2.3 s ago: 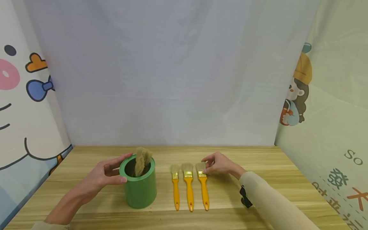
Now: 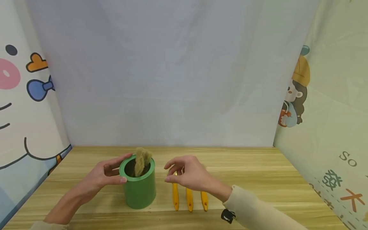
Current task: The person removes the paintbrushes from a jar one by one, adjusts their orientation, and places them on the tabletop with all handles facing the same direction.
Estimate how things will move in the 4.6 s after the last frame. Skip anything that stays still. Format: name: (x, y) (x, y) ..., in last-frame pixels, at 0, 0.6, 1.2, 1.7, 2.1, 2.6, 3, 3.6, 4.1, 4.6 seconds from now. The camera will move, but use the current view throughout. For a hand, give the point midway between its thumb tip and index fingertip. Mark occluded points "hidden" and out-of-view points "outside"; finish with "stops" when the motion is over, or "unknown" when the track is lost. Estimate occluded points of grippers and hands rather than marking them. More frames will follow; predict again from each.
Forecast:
wide yellow-handled paintbrush: hidden hidden hidden (136, 170) (133, 170) (132, 168) (133, 167) (139, 154) (147, 147) (160, 135)
right hand: (163, 171) (142, 165) (137, 162) (136, 155) (131, 156) (131, 157) (135, 149) (142, 135) (149, 126) (163, 115)

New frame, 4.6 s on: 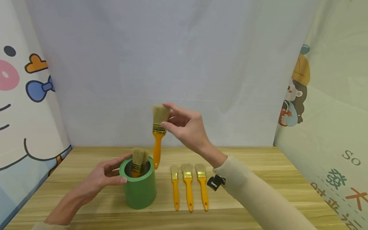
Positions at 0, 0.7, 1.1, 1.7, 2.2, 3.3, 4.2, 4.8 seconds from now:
wide yellow-handled paintbrush: (159, 136) (185, 156) (200, 164) (214, 175) (218, 181) (218, 185) stops
right hand: (162, 115) (185, 133) (199, 141) (211, 151) (214, 157) (212, 163) stops

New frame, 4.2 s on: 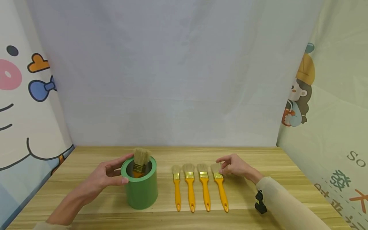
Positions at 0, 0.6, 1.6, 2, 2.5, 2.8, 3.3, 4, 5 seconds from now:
right hand: (213, 164) (213, 164) (213, 165) (213, 165) (213, 165) (213, 164) (216, 158) (203, 156) (155, 160)

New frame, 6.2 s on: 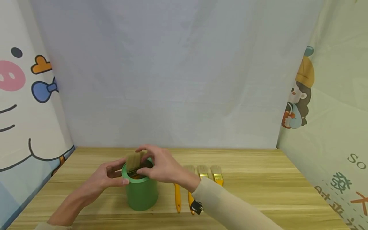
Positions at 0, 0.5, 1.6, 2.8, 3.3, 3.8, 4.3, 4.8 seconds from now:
wide yellow-handled paintbrush: (133, 174) (136, 173) (138, 173) (146, 165) (146, 153) (150, 141) (157, 134) (170, 143)
right hand: (137, 159) (135, 160) (137, 157) (143, 145) (146, 134) (152, 121) (161, 113) (173, 122)

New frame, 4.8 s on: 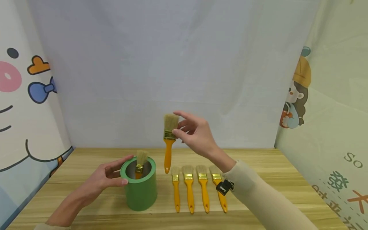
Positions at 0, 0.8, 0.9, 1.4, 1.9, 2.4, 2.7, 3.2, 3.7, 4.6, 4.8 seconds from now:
wide yellow-handled paintbrush: (169, 143) (190, 163) (192, 166) (204, 170) (220, 173) (232, 182) (233, 184) stops
right hand: (172, 122) (190, 142) (192, 144) (204, 148) (217, 149) (224, 157) (226, 160) (225, 164) stops

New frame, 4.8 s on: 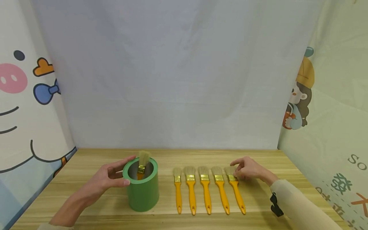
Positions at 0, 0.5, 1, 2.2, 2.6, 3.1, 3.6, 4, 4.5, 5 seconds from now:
narrow yellow-handled paintbrush: (141, 174) (141, 174) (141, 174) (141, 174) (138, 173) stops
right hand: (227, 167) (227, 162) (209, 165) (147, 158) (141, 158) (134, 160) (136, 158) (133, 162) (131, 163) (133, 160)

